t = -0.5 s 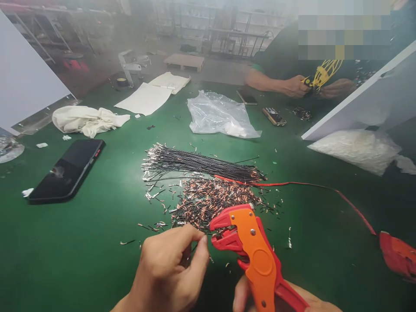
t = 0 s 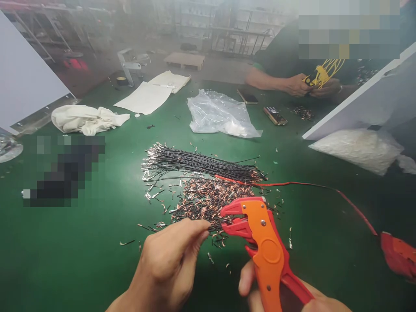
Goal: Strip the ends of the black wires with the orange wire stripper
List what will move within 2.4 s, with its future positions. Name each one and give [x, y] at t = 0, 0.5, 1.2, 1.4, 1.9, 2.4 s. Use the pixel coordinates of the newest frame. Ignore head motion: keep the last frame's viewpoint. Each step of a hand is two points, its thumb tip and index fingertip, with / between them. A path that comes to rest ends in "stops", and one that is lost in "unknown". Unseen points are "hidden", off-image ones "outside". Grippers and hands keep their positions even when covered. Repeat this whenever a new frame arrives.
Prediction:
orange and red wire stripper: [265, 243] [262, 245] [257, 248] [257, 249] [254, 249] [254, 246]
small bunch of black wires: [211, 227] [214, 226] [230, 251] [233, 254] [231, 256] [231, 252]
left hand: [201, 234]/[211, 231] [203, 237]/[212, 234] [222, 258]/[235, 262] [222, 261]/[236, 265] [220, 264]/[234, 273] [218, 262]/[231, 269]

